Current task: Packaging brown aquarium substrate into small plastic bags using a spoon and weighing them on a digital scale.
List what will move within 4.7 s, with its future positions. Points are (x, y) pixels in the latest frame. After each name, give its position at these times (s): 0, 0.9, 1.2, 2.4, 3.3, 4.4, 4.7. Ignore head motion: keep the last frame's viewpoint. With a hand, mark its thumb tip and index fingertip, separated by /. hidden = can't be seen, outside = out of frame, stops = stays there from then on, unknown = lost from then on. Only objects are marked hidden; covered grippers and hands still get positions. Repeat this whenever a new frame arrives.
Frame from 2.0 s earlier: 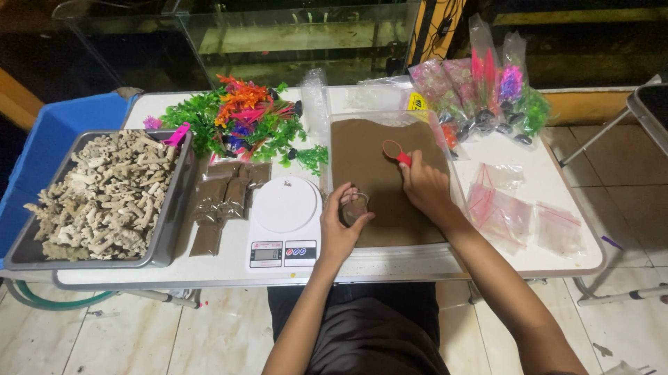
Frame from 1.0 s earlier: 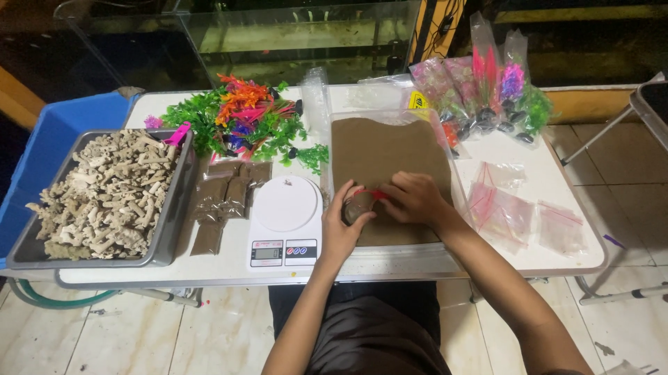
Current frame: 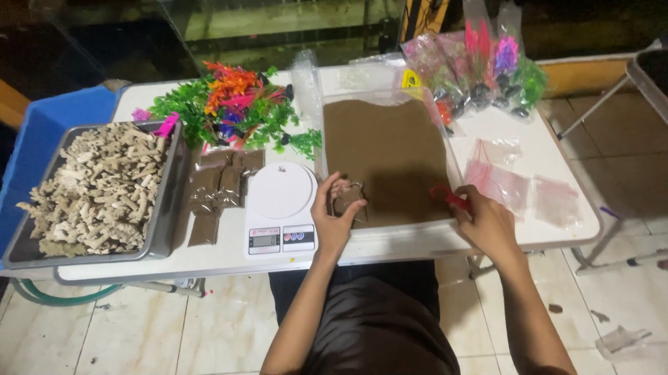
small clear zip bag of brown substrate: (350, 200) (371, 212) (382, 188) (386, 177) (378, 190) (372, 208) (371, 210)
left hand: (366, 201)/(336, 172) (400, 218)/(366, 179) (388, 199)/(374, 172) (381, 202)/(369, 176) (370, 186)/(365, 175) (367, 194)/(366, 198) (368, 196)/(366, 199)
right hand: (456, 208)/(458, 194) (374, 239)/(378, 208) (381, 206)/(382, 188) (379, 191)/(399, 161) (378, 200)/(382, 179) (375, 200)/(380, 199) (378, 201)/(384, 201)

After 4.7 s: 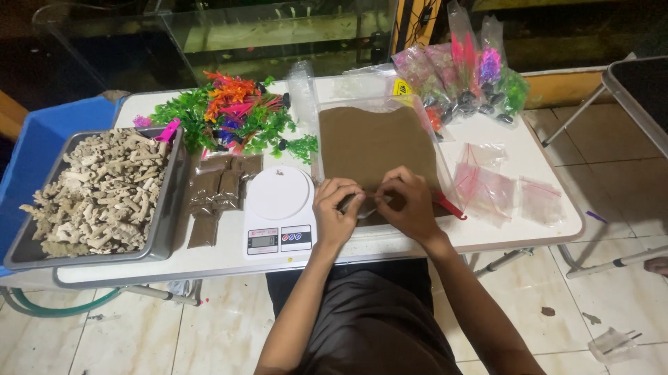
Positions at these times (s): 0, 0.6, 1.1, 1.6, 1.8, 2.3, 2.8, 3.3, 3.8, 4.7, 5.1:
small clear zip bag of brown substrate: (367, 206) (369, 203) (282, 184) (279, 184) (279, 184) (279, 184) (279, 184) (269, 185) (196, 221) (199, 222) (201, 224)
left hand: (364, 192)/(362, 196) (359, 191)/(361, 192) (275, 173)/(267, 166) (198, 214)/(207, 219) (175, 234)/(176, 222) (197, 215)/(195, 213) (277, 203)/(262, 182) (281, 198)/(275, 191) (204, 230)/(199, 225) (201, 232)/(200, 215) (233, 231)/(235, 219)
right hand: (373, 197)/(379, 197) (379, 201)/(385, 198) (424, 225)/(429, 228) (425, 244)/(429, 247) (426, 247)/(430, 248) (421, 253)/(429, 248) stops

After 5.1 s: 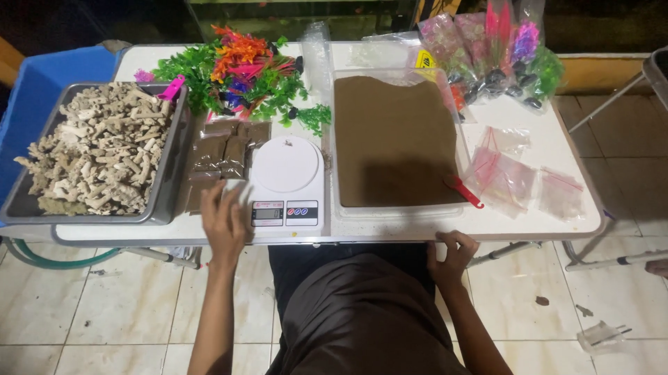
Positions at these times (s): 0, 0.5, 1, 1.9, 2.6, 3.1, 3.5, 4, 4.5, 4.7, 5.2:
small clear zip bag with red seal: hidden (505, 181) (505, 181) (528, 203) (415, 115) (395, 118) (398, 136) (391, 138) (384, 137) (370, 142) (383, 139)
left hand: (238, 202)/(240, 189) (240, 201)/(247, 188) (239, 200)/(248, 192) (237, 203)/(245, 192) (400, 122)/(428, 120) (385, 125)/(390, 104) (393, 130)/(398, 124) (388, 136)/(390, 127) (386, 137)/(373, 129) (386, 139)/(376, 130) (384, 143)/(388, 120)
right hand: (431, 238)/(438, 232) (499, 216)/(507, 213) (488, 209)/(498, 203) (561, 205)/(554, 208) (456, 131)/(447, 130) (397, 130)/(409, 103) (403, 133)/(405, 129) (400, 135)/(401, 132) (398, 135)/(401, 122) (380, 143)/(378, 134) (385, 153)/(380, 147)

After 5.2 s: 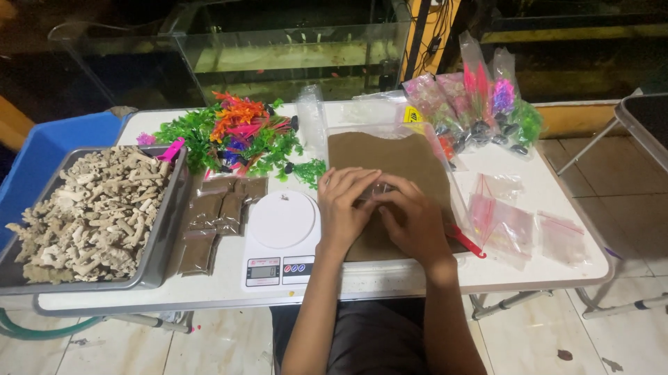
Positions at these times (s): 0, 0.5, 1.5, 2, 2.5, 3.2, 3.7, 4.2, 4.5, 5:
red plastic spoon: (467, 242) (467, 242) (467, 242) (467, 242) (467, 242) (464, 236) (431, 199) (409, 144) (404, 140) (392, 148)
small clear zip bag with red seal: (377, 193) (374, 205) (366, 212) (367, 214) (368, 197) (369, 199) (362, 194) (368, 144) (373, 137) (372, 145)
left hand: (378, 196)/(381, 175) (382, 206)/(388, 188) (386, 227)/(391, 196) (383, 225)/(387, 195) (387, 207)/(379, 179) (388, 210)/(381, 183) (382, 202)/(369, 175) (386, 146)/(373, 127) (390, 139)/(376, 119) (389, 151)/(378, 125)
right hand: (380, 207)/(374, 201) (377, 221)/(372, 207) (366, 240)/(371, 229) (379, 234)/(376, 209) (458, 215)/(472, 206) (463, 244)/(470, 234) (426, 199)/(430, 202) (410, 130)/(412, 132) (407, 126)/(408, 131) (396, 137)/(391, 147)

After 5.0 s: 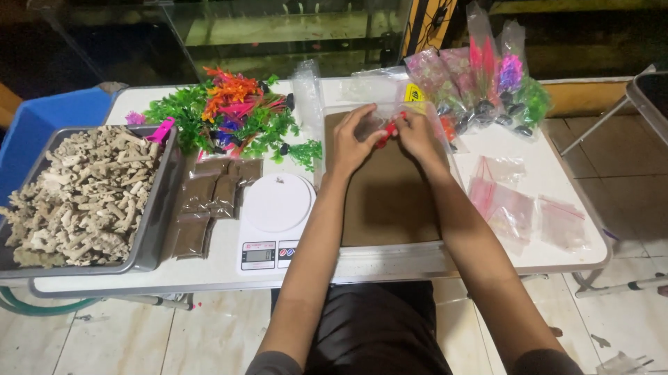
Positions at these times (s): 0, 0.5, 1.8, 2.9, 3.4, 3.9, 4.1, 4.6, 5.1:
red plastic spoon: (390, 130) (397, 121) (406, 112) (386, 115) (387, 115) (389, 113) (390, 112) (393, 109) (397, 103)
right hand: (395, 118)/(390, 128) (409, 111)/(403, 117) (423, 100)/(413, 106) (394, 104)/(385, 103) (394, 103)/(383, 102) (399, 100)/(386, 102) (403, 98)/(389, 99) (409, 95)/(394, 94) (428, 92)/(407, 92)

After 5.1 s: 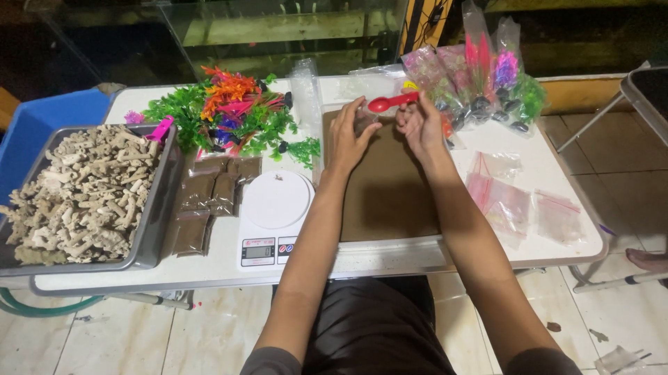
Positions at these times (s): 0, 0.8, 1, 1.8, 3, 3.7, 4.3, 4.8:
red plastic spoon: (394, 101) (403, 119) (405, 123) (399, 123) (388, 129) (397, 120) (405, 102) (395, 104)
right hand: (424, 89)/(403, 90) (416, 101)/(413, 110) (412, 104)/(415, 113) (404, 112)/(403, 115) (391, 115)/(389, 136) (411, 100)/(404, 111) (433, 86)/(413, 90) (422, 87)/(403, 91)

